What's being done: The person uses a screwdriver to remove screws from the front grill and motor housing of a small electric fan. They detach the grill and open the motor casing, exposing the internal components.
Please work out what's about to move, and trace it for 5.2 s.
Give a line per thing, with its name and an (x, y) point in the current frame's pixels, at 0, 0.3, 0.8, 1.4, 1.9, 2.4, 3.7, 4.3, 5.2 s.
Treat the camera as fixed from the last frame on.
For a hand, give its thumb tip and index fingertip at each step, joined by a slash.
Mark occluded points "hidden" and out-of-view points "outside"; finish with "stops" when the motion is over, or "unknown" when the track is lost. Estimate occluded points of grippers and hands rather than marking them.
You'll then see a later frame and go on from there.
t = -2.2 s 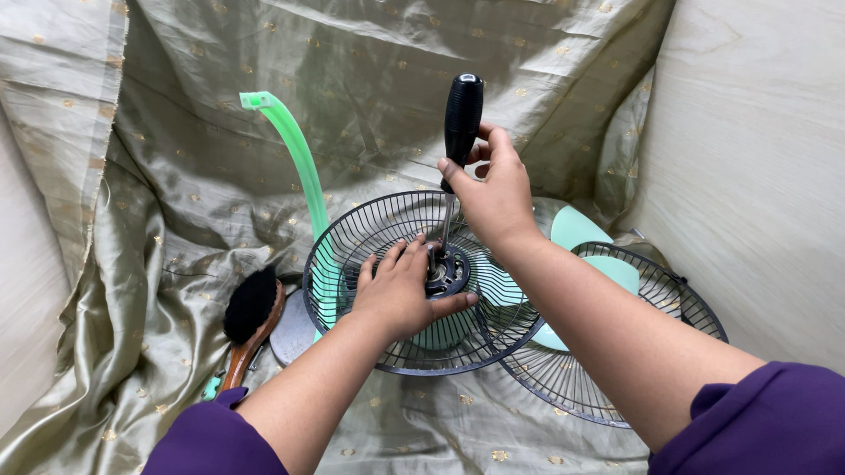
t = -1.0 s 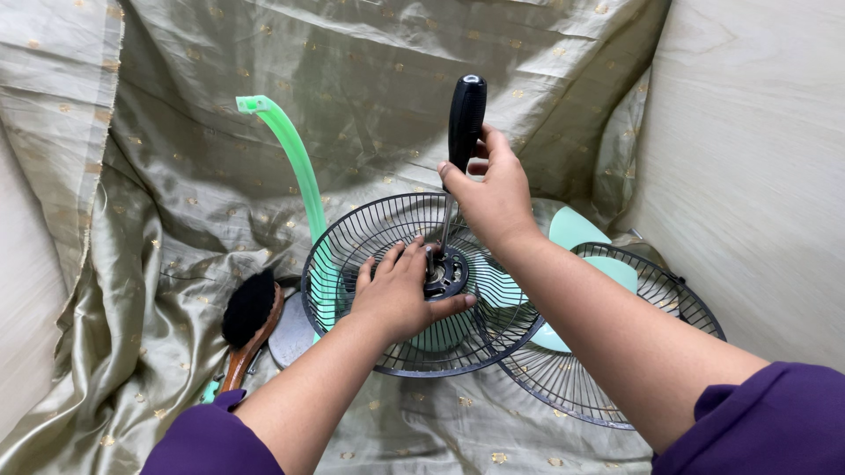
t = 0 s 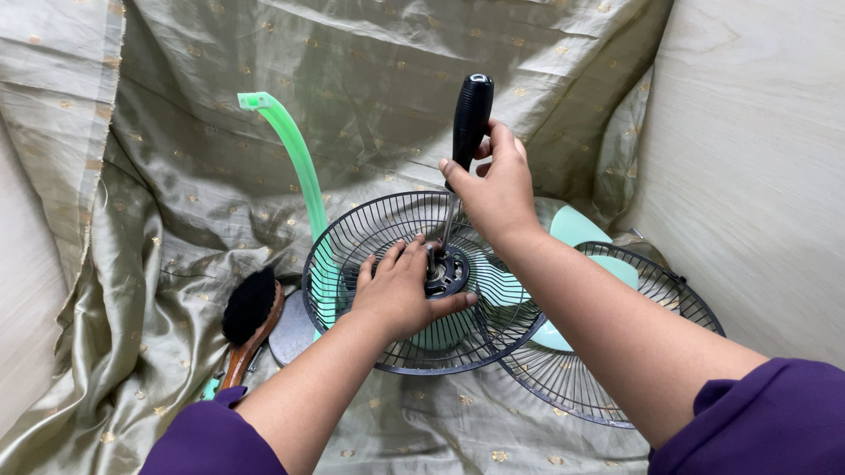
black-handled screwdriver: (461, 161) (458, 162) (466, 163) (466, 164) (468, 164) (466, 164) (470, 163) (458, 162) (524, 188)
right hand: (445, 166)/(479, 124) (444, 164)/(465, 128) (448, 163)/(464, 137) (449, 166)/(469, 135) (450, 162)/(480, 119) (450, 161)/(475, 137) (457, 152)/(479, 123) (445, 162)/(481, 128) (515, 179)/(547, 175)

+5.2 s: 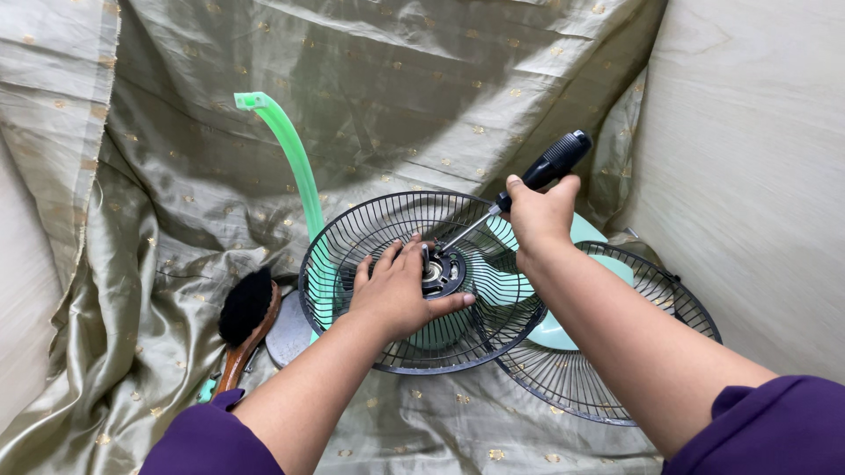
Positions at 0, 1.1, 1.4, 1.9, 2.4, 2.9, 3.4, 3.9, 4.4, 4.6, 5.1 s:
black-handled screwdriver: (520, 187) (497, 200) (519, 200) (559, 235) (559, 267) (541, 277) (556, 277) (596, 274) (631, 306) (631, 310) (634, 319)
black fan grill with center mounting plate: (426, 280) (426, 280) (426, 280) (426, 280) (426, 280) (416, 271) (433, 252) (487, 208) (550, 230) (552, 238) (547, 242)
small metal screw: (440, 251) (407, 231) hidden hidden hidden hidden hidden hidden hidden hidden hidden
left hand: (473, 304)/(416, 239) (398, 233)/(403, 223) (311, 229)/(302, 228) (271, 349)/(265, 341) (280, 334)/(279, 325) (309, 304)/(308, 297) (281, 357)/(280, 337) (278, 374)/(280, 346) (274, 369)/(274, 347) (268, 370)/(276, 346) (265, 375)/(273, 351)
right hand: (511, 178)/(543, 174) (502, 180)/(514, 191) (532, 178)/(537, 194) (561, 204)/(551, 221) (543, 228)/(551, 249) (513, 262)/(523, 269) (538, 254)/(549, 259) (584, 240)/(600, 251) (627, 278)/(636, 294) (625, 284)/(633, 297) (604, 290)/(660, 303)

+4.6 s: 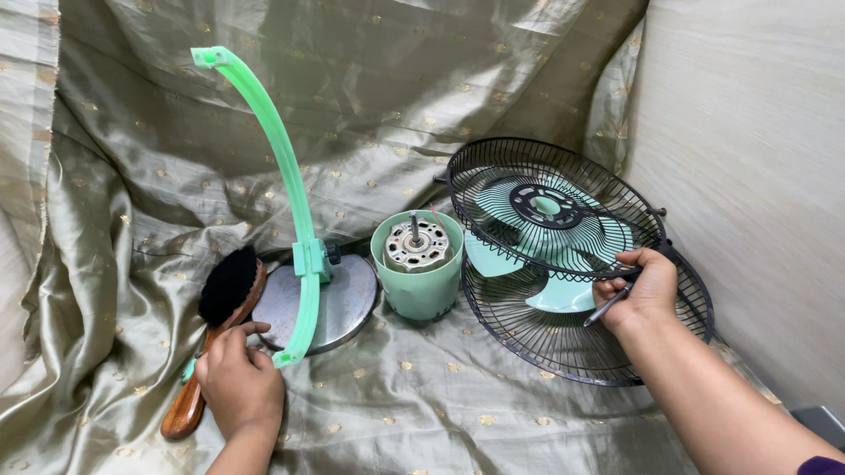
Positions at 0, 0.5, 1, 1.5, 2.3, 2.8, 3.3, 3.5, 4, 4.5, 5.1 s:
black-handled screwdriver: (631, 281) (633, 290) (635, 290) (647, 273) (487, 253) (440, 317) (417, 341) (407, 354) (399, 376) stops
mint green motor housing with motor: (419, 267) (419, 267) (419, 267) (419, 267) (419, 267) (419, 267) (419, 267) (419, 267) (419, 267) (419, 267) (394, 274)
left hand: (255, 354)/(262, 330) (252, 359)/(260, 334) (262, 359)/(261, 330) (265, 362)/(259, 329) (260, 365)/(259, 330) (262, 366)/(258, 332) (249, 369)/(244, 339) (245, 367)/(240, 340) (229, 341)/(206, 319) (355, 230)/(318, 201) (444, 325)/(362, 226)
right hand: (625, 253)/(633, 267) (603, 260)/(660, 272) (606, 275)/(684, 266) (596, 282)/(649, 243) (466, 267)/(466, 225) (417, 345)/(453, 276) (411, 386)/(429, 306) (410, 397)/(416, 316) (430, 365)/(424, 331) (412, 242)/(415, 203) (407, 259)/(411, 241)

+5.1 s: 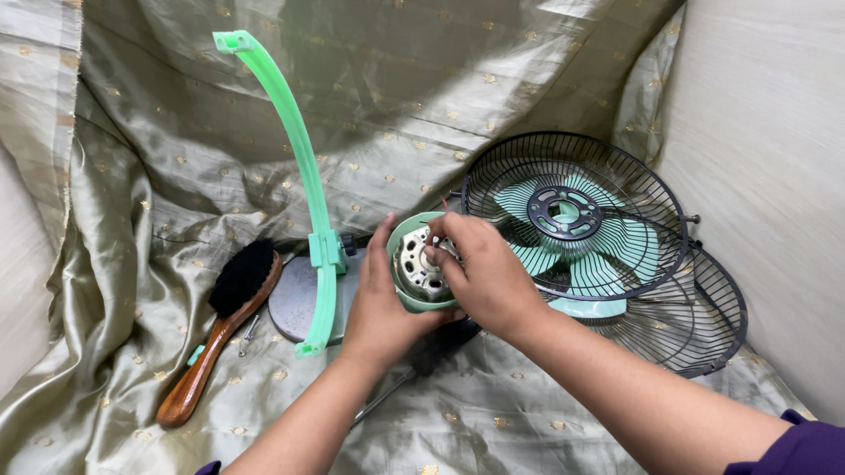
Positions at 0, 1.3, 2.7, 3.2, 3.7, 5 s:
black-handled screwdriver: (425, 363) (425, 363) (425, 363) (425, 363) (425, 363) (421, 331)
mint green motor housing with motor: (426, 264) (419, 248) (422, 211) (427, 211) (403, 228) (391, 243)
left hand: (465, 317)/(384, 213) (375, 258)/(338, 233) (392, 214)/(339, 206) (438, 216)/(374, 164) (428, 227)/(362, 191) (417, 242)/(362, 209)
right hand: (430, 249)/(434, 230) (445, 159)/(462, 173) (517, 188)/(505, 197) (477, 208)/(447, 202) (472, 224)/(414, 259) (452, 333)/(421, 310)

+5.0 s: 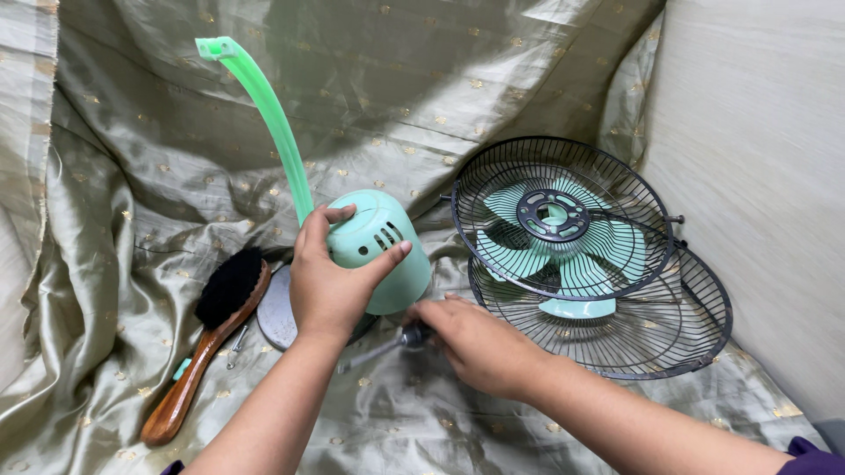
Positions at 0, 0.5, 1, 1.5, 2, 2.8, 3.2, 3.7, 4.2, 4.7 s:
black-handled screwdriver: (407, 339) (473, 186) (483, 189) (479, 194) (519, 129) (504, 131) (477, 122) (461, 122) (452, 113) (468, 111)
mint green motor housing with motor: (378, 252) (391, 256) (397, 255) (399, 254) (415, 255) (420, 256) (411, 256) (399, 256) (406, 259) (414, 256)
left hand: (403, 250)/(347, 218) (419, 263)/(366, 217) (431, 272)/(375, 208) (430, 269)/(378, 207) (446, 275)/(398, 216) (448, 275)/(402, 216) (439, 276)/(392, 218) (428, 274)/(378, 218) (436, 283)/(387, 217) (438, 280)/(394, 213)
right hand: (440, 341)/(408, 318) (477, 206)/(473, 173) (489, 235)/(480, 186) (488, 205)/(504, 162) (545, 93)/(591, 43) (518, 103)/(569, 37) (486, 101)/(553, 19) (480, 94)/(544, 18) (463, 81)/(527, 1) (466, 87)/outside

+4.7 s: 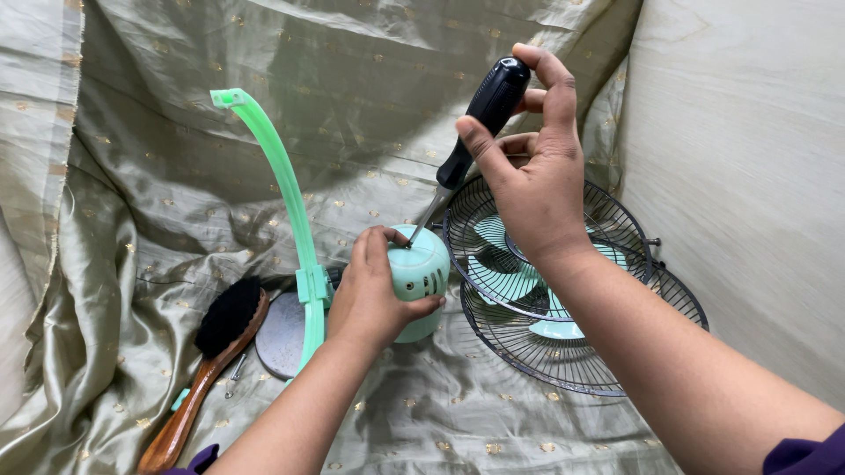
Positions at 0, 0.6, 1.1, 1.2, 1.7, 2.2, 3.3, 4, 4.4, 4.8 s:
black-handled screwdriver: (466, 150) (424, 148) (421, 222) (436, 244) (428, 197) (413, 246) stops
mint green motor housing with motor: (413, 280) (422, 288) (398, 292) (394, 290) (401, 294) stops
left hand: (437, 302)/(394, 239) (443, 318)/(409, 241) (425, 309)/(382, 247) (421, 307)/(375, 247) (425, 320)/(384, 247) (424, 317)/(363, 240) (422, 324)/(374, 244) stops
right hand: (462, 127)/(525, 53) (404, 149)/(457, 38) (425, 202)/(421, 168) (431, 205)/(428, 184) (388, 198)/(406, 201) (381, 263)/(395, 247) (406, 264)/(400, 243) (406, 264)/(399, 243) (394, 262)/(407, 248) (387, 266)/(407, 248)

